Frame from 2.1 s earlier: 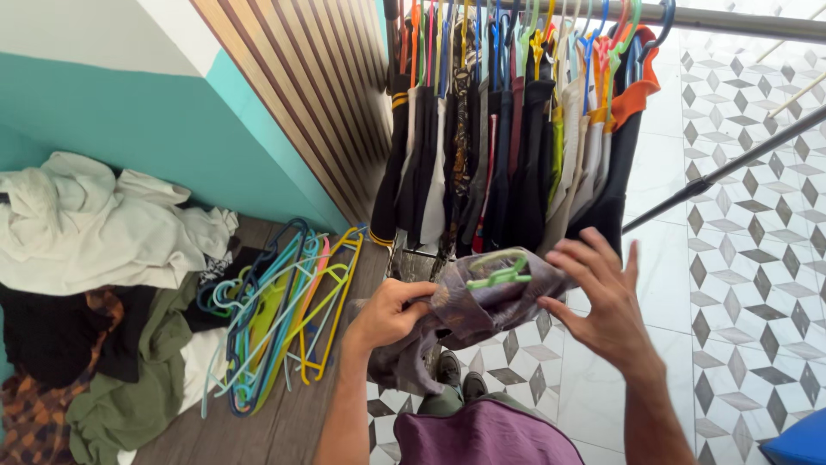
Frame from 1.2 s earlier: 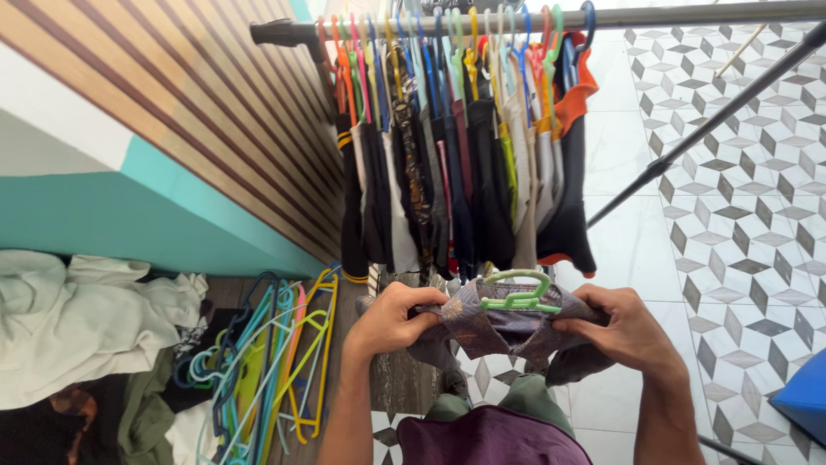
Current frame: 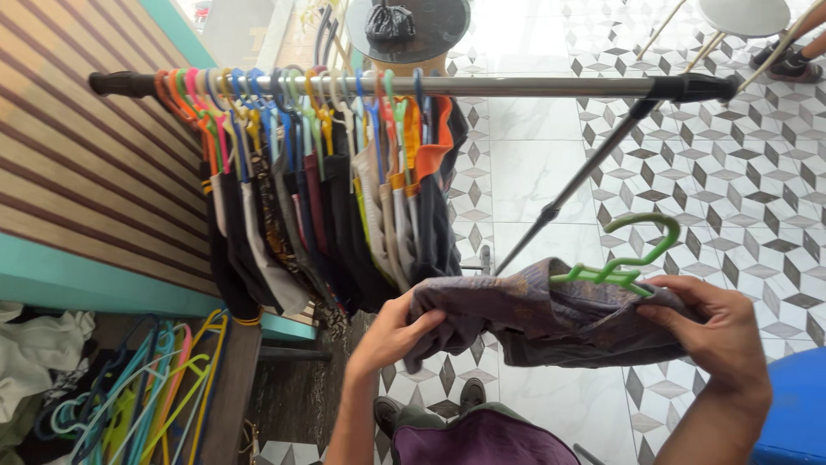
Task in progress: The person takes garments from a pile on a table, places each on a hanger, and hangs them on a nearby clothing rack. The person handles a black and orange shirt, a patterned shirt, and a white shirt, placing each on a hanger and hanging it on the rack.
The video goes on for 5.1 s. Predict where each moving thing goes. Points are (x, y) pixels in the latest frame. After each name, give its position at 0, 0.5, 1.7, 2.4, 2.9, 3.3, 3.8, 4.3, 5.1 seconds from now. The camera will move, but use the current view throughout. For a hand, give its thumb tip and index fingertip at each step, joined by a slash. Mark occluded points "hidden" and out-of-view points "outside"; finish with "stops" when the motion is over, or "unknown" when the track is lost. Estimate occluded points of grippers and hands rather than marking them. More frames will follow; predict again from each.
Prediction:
grey-purple patterned shirt: (542, 320) (597, 287) (503, 186) (476, 182) (480, 189) (486, 191) stops
green plastic hanger: (613, 267) (656, 236) (525, 118) (491, 118) stops
left hand: (442, 312)/(444, 288) (533, 276)/(496, 213) (534, 291)/(513, 278) (499, 273)/(483, 279) (482, 283)/(480, 290) (479, 236)/(467, 243) (408, 119)/(393, 79) (433, 126)/(424, 67) (415, 128)/(410, 70)
right hand: (646, 311)/(644, 283) (679, 305)/(706, 276) (525, 205)/(535, 178) (486, 197)/(493, 178) (474, 225)/(497, 182) (488, 215)/(514, 182) (490, 133)/(505, 69) (487, 135)/(484, 63) (488, 129)/(489, 75)

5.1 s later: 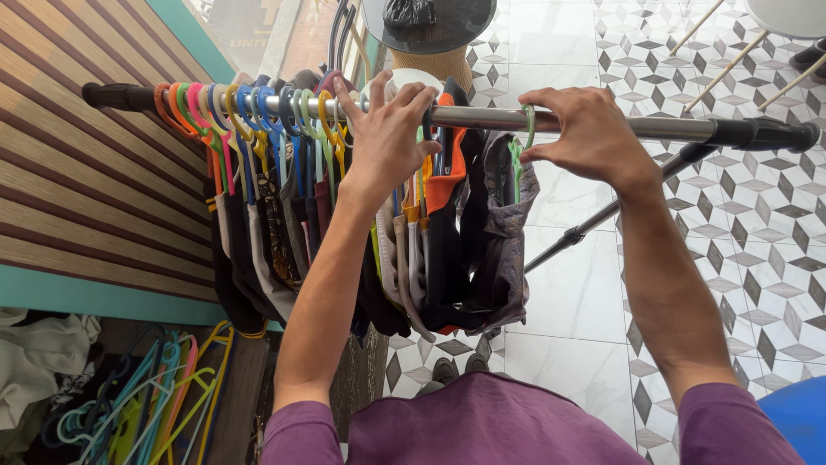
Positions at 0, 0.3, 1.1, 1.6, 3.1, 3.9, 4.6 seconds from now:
grey-purple patterned shirt: (507, 232) (499, 233) (466, 226) stops
green plastic hanger: (519, 149) (506, 147) (455, 139) stops
left hand: (436, 155)/(434, 93) (434, 155)/(432, 91) (445, 154)/(420, 94) (442, 183)/(422, 145) (441, 300)/(421, 272) (326, 339)/(307, 312) (271, 378)/(256, 349)
right hand: (518, 163)/(523, 103) (503, 165)/(506, 104) (443, 154)/(448, 95) (448, 157)/(452, 86) (471, 311)/(474, 275) (373, 329)/(378, 293) (316, 367)/(322, 329)

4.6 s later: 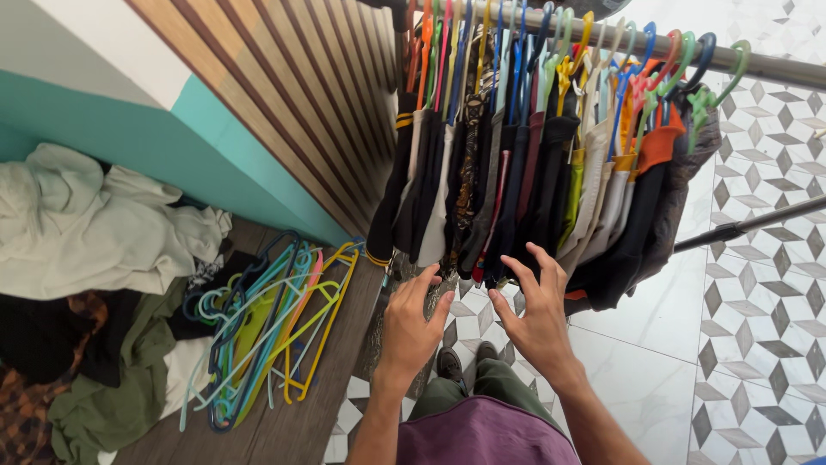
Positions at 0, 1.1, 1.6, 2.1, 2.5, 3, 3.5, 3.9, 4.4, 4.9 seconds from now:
white shirt: (97, 222) (97, 222) (97, 222) (97, 222) (97, 222) (97, 222) (97, 222) (97, 222) (97, 222) (69, 227)
left hand: (450, 295)/(436, 266) (383, 356)/(359, 342) (275, 456)/(248, 449) outside outside outside (123, 464)/(97, 460) (116, 422)/(92, 417) (123, 409)/(104, 403) (130, 409)/(114, 403)
right hand: (491, 296)/(504, 260) (413, 331)/(395, 308) (310, 414)/(282, 393) outside outside outside/(159, 464) (149, 428)/(112, 412) (82, 333)/(57, 317) (62, 248)/(32, 212) (34, 201)/(35, 190)

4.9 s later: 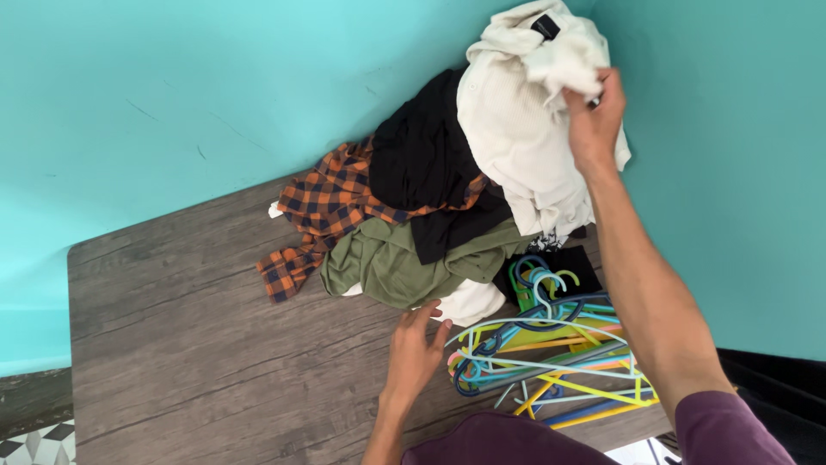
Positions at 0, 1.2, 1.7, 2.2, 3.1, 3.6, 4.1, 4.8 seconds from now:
white shirt: (536, 119) (503, 190) (473, 210) (458, 223) (349, 446) (350, 431) (344, 420) (356, 398)
left hand: (447, 324)/(437, 303) (440, 243)/(427, 220) (404, 249)/(394, 234) (386, 277)/(371, 257) outside/(269, 438) (292, 423)/(270, 398) (343, 372)/(316, 349) (327, 391)/(332, 329)
right hand: (566, 86)/(580, 80) (514, 245)/(530, 155) (519, 207)/(527, 154) (531, 181)/(528, 153) (320, 434)/(312, 415) (361, 393)/(335, 372) (337, 380)/(338, 337) (410, 334)/(380, 317)

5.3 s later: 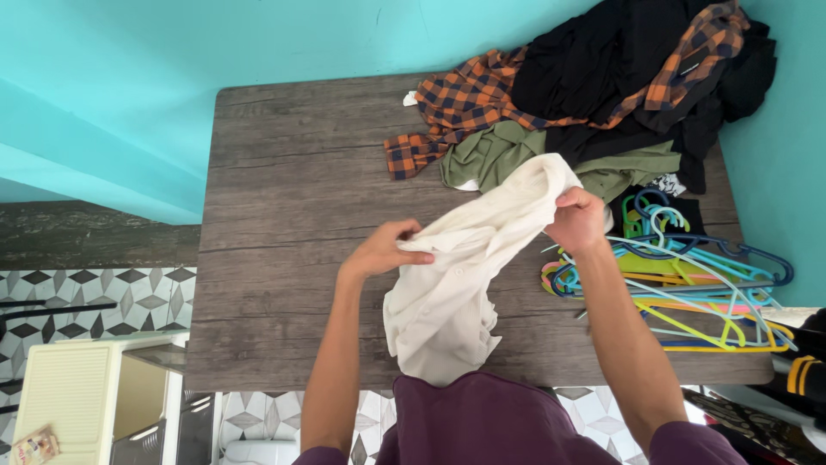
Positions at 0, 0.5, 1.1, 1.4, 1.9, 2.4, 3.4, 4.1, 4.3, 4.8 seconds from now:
white shirt: (458, 265) (443, 263) (441, 244) (445, 249) (448, 249) (451, 234) (463, 223) (462, 216) (463, 218) (447, 207)
left hand: (431, 261)/(424, 241) (397, 205)/(389, 207) (399, 201)/(385, 164) (400, 215)/(400, 213) (418, 219)/(416, 220) (366, 196)/(372, 181) (354, 192)/(350, 189) (372, 166)/(369, 166) (364, 192)/(361, 182) (345, 130)/(325, 118)
right hand: (566, 199)/(536, 178) (531, 206)/(526, 182) (506, 181)/(519, 163) (512, 207)/(521, 184) (501, 213)/(502, 188) (549, 180)/(546, 164) (581, 164)/(608, 156) (584, 164)/(602, 167) (591, 163)/(612, 168) (579, 160)/(602, 150)

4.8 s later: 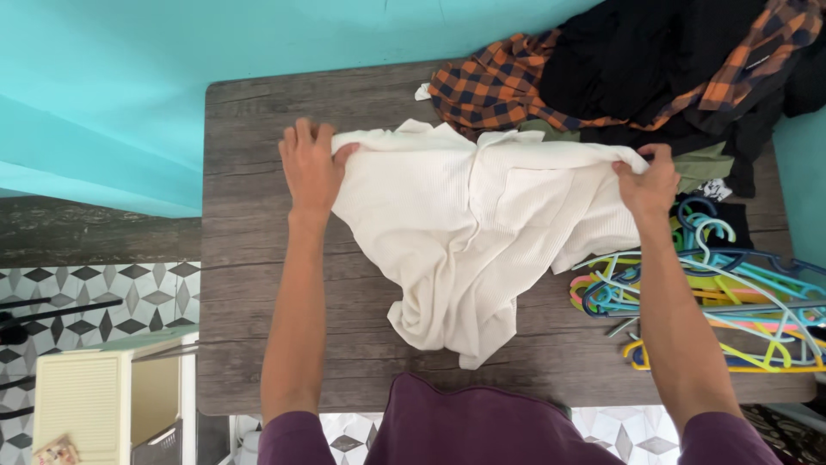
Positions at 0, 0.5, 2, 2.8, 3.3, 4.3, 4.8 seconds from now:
white shirt: (471, 226) (474, 253) stops
pale blue plastic hanger: (707, 269) (707, 269) (707, 269) (707, 269) (705, 269) (770, 254) (645, 211)
left hand: (357, 146)/(334, 134) (417, 257)/(391, 281) (466, 320)/(454, 298) (583, 286)/(591, 262) (594, 267)/(589, 249) (604, 280)/(611, 278) (579, 330)/(582, 317)
right hand: (618, 165)/(644, 153) (550, 231)/(559, 232) (515, 341)/(522, 316) (616, 337)/(628, 314) (642, 337)/(665, 311) (698, 281)/(732, 251) (622, 267)/(615, 244)

